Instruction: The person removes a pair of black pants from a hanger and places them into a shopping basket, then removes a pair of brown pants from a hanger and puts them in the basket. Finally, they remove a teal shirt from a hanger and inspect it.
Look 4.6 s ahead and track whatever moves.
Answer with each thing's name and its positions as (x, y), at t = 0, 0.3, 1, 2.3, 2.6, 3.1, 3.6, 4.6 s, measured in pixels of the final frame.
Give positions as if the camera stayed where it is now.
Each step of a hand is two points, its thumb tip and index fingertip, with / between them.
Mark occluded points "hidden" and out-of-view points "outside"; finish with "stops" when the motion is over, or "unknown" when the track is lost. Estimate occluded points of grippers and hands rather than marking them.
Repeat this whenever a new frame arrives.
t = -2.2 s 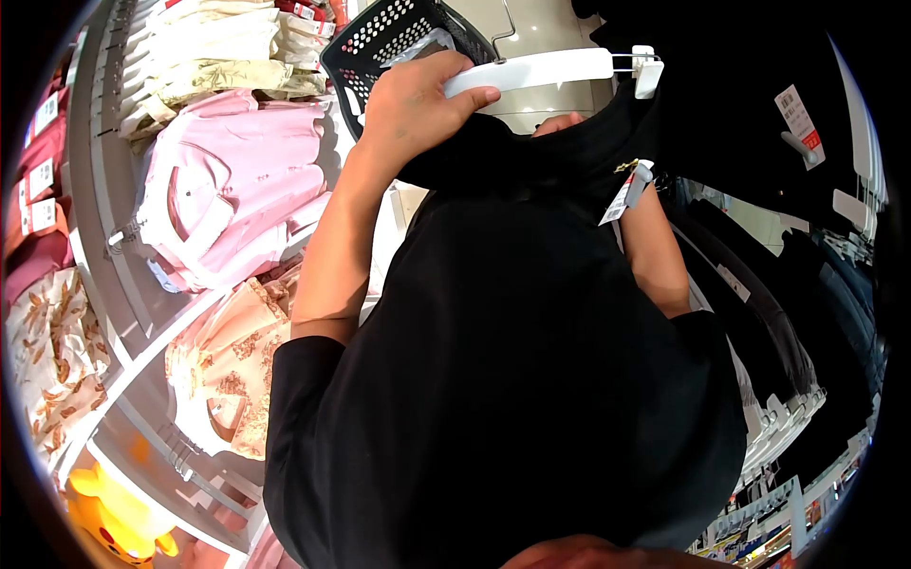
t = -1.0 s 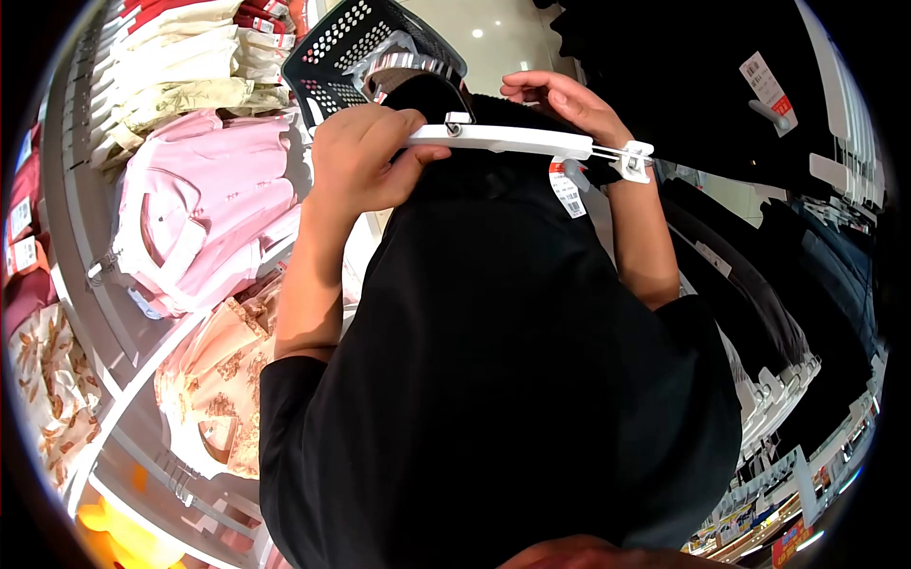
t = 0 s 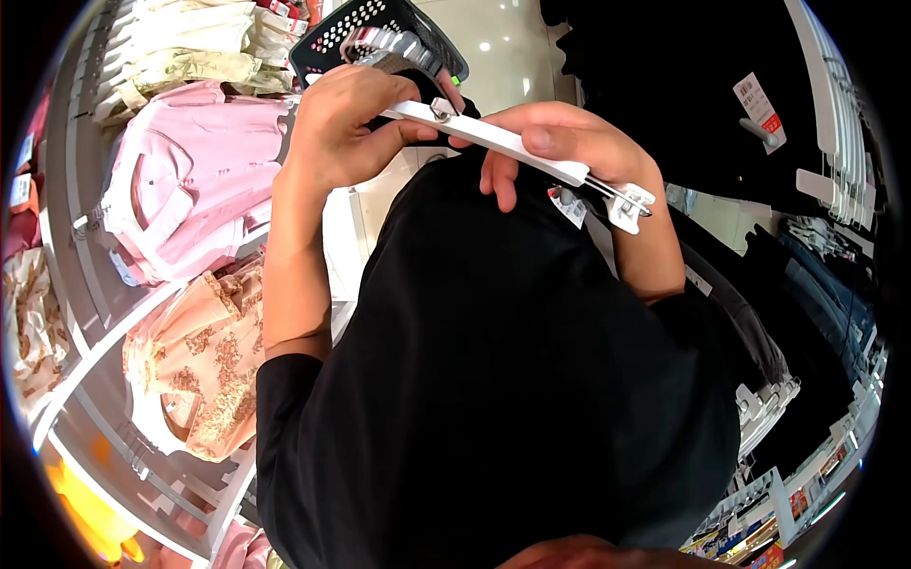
black pants on white clip hanger: (477, 145) (457, 136) (450, 49) (437, 62) (487, 98) (498, 141) (518, 100) (485, 61)
left hand: (429, 129)/(416, 96) (422, 121)/(405, 82) (450, 88)/(438, 27) (422, 83)/(457, 42) (457, 135)/(505, 104) (450, 179)/(466, 153) (339, 85)/(401, 85) (339, 46)/(363, 46)
right hand: (519, 133)/(467, 152) (556, 119)/(460, 127) (509, 75)/(442, 43) outside (593, 31)/outside (658, 74)/(586, 38) (684, 18)/outside (668, 10)/(631, 2)

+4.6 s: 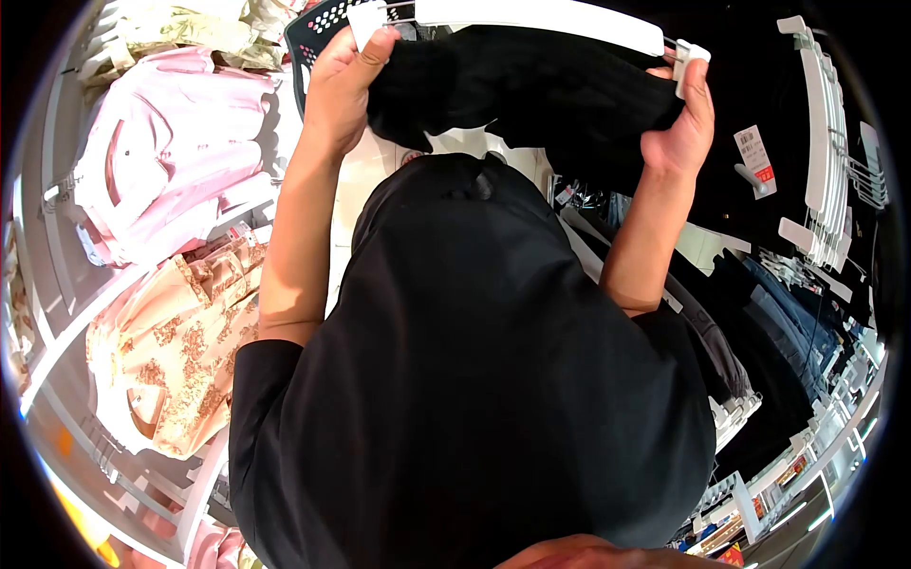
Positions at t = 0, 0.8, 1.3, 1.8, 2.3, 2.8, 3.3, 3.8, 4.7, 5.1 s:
black pants on white clip hanger: (527, 78) (494, 83) (491, 94) (499, 98) (514, 97) (575, 147) (549, 85) (591, 54) (629, 22) (631, 26)
left hand: (379, 30)/(398, 34) (349, 51)/(369, 55) (354, 67)/(374, 64) (358, 64)/(380, 62) (355, 44)/(394, 45) (528, 251)/(558, 253) (508, 211)/(537, 184) (601, 255)/(636, 175) (640, 120)/(663, 54) (641, 142)/(677, 80)
right hand: (704, 66)/(669, 49) (649, 52)/(616, 51) (648, 65)/(617, 63) (662, 83)/(628, 76) (690, 93)/(662, 81) (673, 95)/(658, 79) (659, 52)/(620, 23) (686, 74)/(662, 56) (740, 131)/(663, 15) (738, 129)/(657, 17)

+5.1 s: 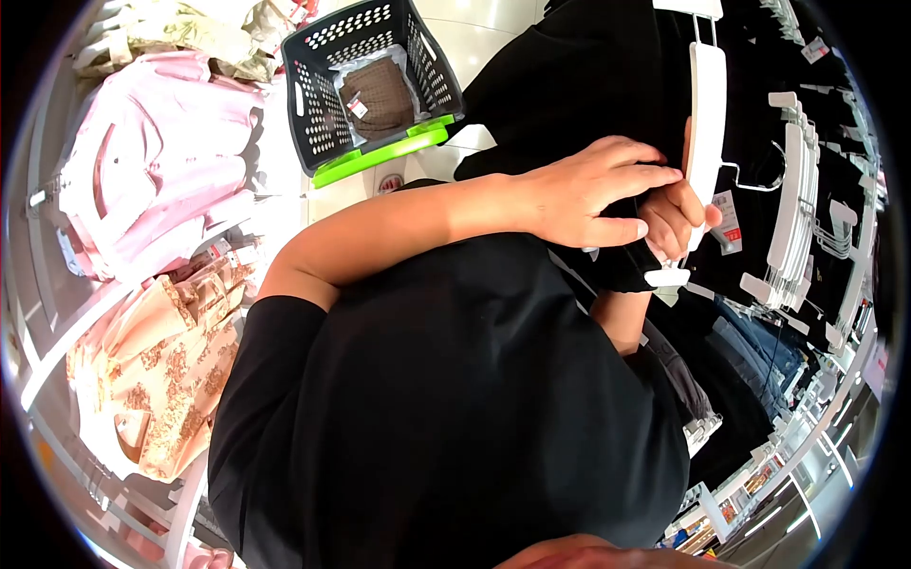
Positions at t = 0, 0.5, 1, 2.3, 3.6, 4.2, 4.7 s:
black pants on white clip hanger: (633, 100) (594, 85) (671, 81) (686, 163) (681, 165) (681, 165) hidden
black shopping basket with green handle: (370, 88) (370, 88) (370, 88) (369, 76) (393, 8) outside outside
brown pants with price tag: (377, 98) (377, 98) (377, 98) (378, 96) (401, 43) (402, 17) outside
left hand: (634, 228)/(673, 176) (655, 218)/(693, 162) (752, 239)/(773, 178) (405, 156)/(377, 159) (359, 17)/(345, 28) outside outside
right hand: (716, 221)/(669, 121) (740, 216)/(735, 163) (804, 244)/(811, 197) (794, 283)/(786, 230) (368, 28)/(377, 42) outside outside

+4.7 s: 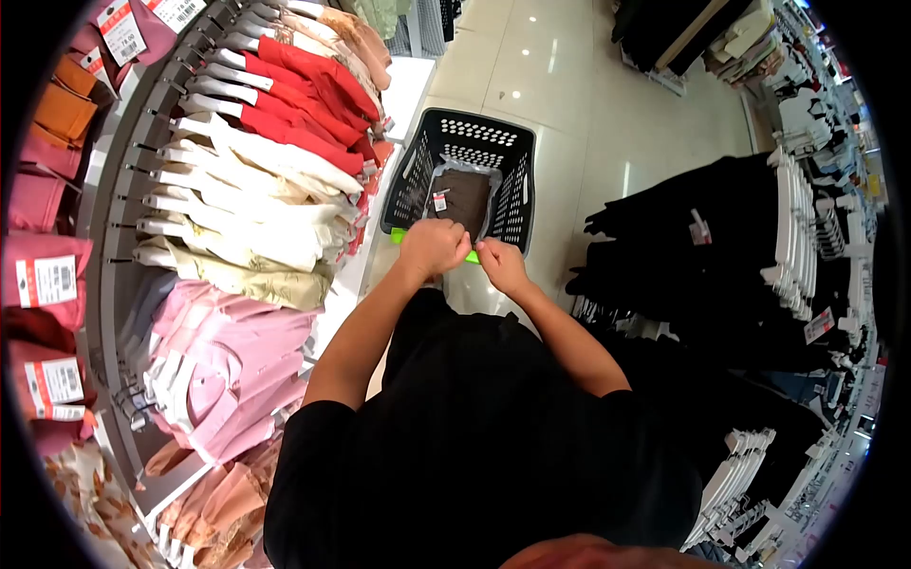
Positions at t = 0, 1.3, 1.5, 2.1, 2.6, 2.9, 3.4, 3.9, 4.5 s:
black shopping basket with green handle: (463, 182) (517, 78) (525, 71) (517, 40) (489, 5) outside (511, 1) (507, 1) outside
brown pants with price tag: (461, 198) (534, 76) (546, 70) (528, 34) outside outside outside outside outside
left hand: (467, 236)/(455, 239) (494, 107)/(486, 110) (503, 100)/(496, 105) (516, 74)/(508, 80) (509, 39)/(501, 46) (504, 29)/(496, 35) (505, 21)/(500, 24) (514, 20)/(511, 24) (522, 17)/(518, 21)
right hand: (478, 244)/(484, 253) (508, 124)/(510, 136) (520, 113)/(521, 124) (530, 84)/(533, 92) (525, 48)/(522, 56) (519, 37)/(518, 44) stops

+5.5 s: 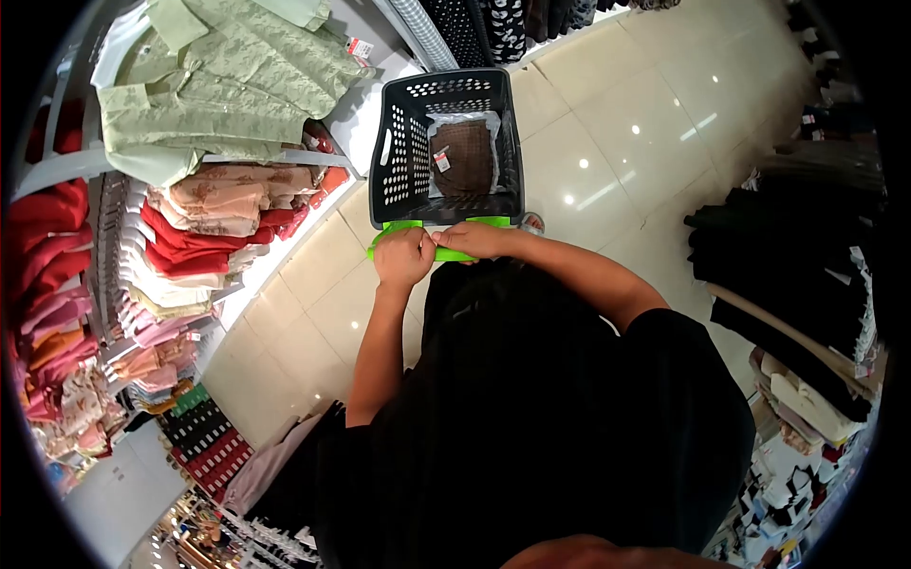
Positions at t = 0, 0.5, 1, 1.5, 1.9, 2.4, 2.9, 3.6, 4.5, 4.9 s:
black shopping basket with green handle: (447, 154) (428, 175) (403, 185) (407, 175) (432, 151) (444, 154) (419, 155) (416, 134) (439, 137) (443, 155)
brown pants with price tag: (463, 159) (443, 177) (426, 184) (427, 177) (445, 162) (451, 173) (439, 174) (438, 154) (454, 162) (457, 175)
left hand: (427, 234)/(421, 242) (470, 244)/(463, 252) (452, 257)/(450, 262) (452, 251)/(451, 256) (472, 226)/(466, 244) (498, 213)/(500, 232) (496, 191)/(501, 212) (490, 163)/(502, 185) (523, 118)/(541, 131) (525, 124)/(539, 137)
right hand: (434, 236)/(443, 257) (477, 229)/(483, 244) (474, 230)/(478, 226) (476, 223)/(477, 218) (484, 204)/(492, 206) (506, 181)/(510, 180) (492, 158)/(494, 161) (481, 134)/(486, 138) (500, 97)/(501, 104) (503, 109)/(505, 113)

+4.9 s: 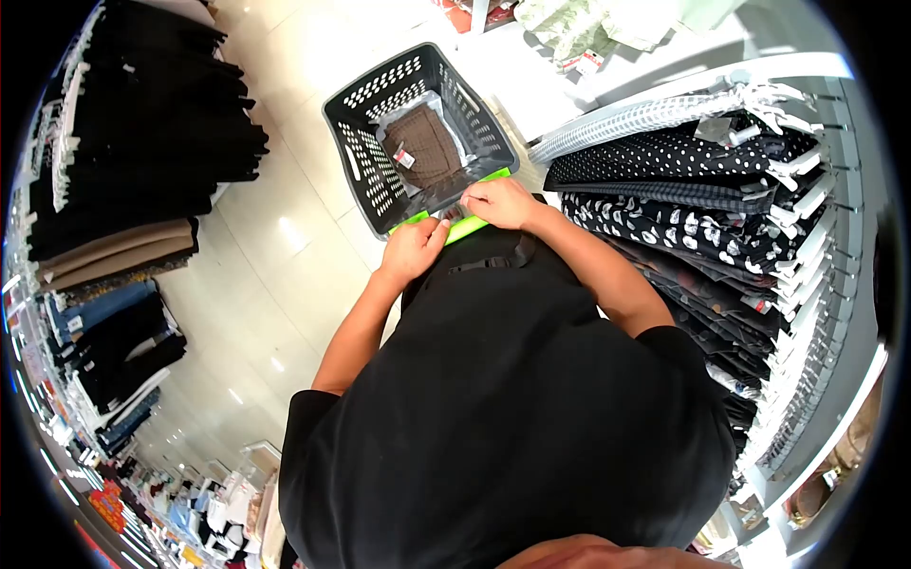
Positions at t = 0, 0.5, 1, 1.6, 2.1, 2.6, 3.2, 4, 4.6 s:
black shopping basket with green handle: (420, 139) (433, 123) (432, 153) (428, 193) (433, 200) (439, 204) (442, 196) (397, 167) (384, 192)
brown pants with price tag: (423, 147) (432, 130) (437, 146) (424, 169) (420, 171) (435, 187) (430, 172) (397, 150) (409, 207)
left hand: (446, 225)/(435, 236) (438, 224)/(432, 235) (413, 269)/(409, 281) (417, 316)/(410, 324) (429, 322)/(424, 328) (423, 311)/(419, 321) (418, 301)/(413, 314) (417, 282)/(411, 294) (419, 262)/(415, 269)
right hand: (467, 203)/(467, 203) (472, 229)/(473, 225) (458, 295)/(459, 282) (462, 346)/(463, 335) (426, 181)/(424, 182) (412, 166)/(405, 161) (434, 184)/(433, 182) (411, 172)/(404, 169) (452, 173)/(438, 157)

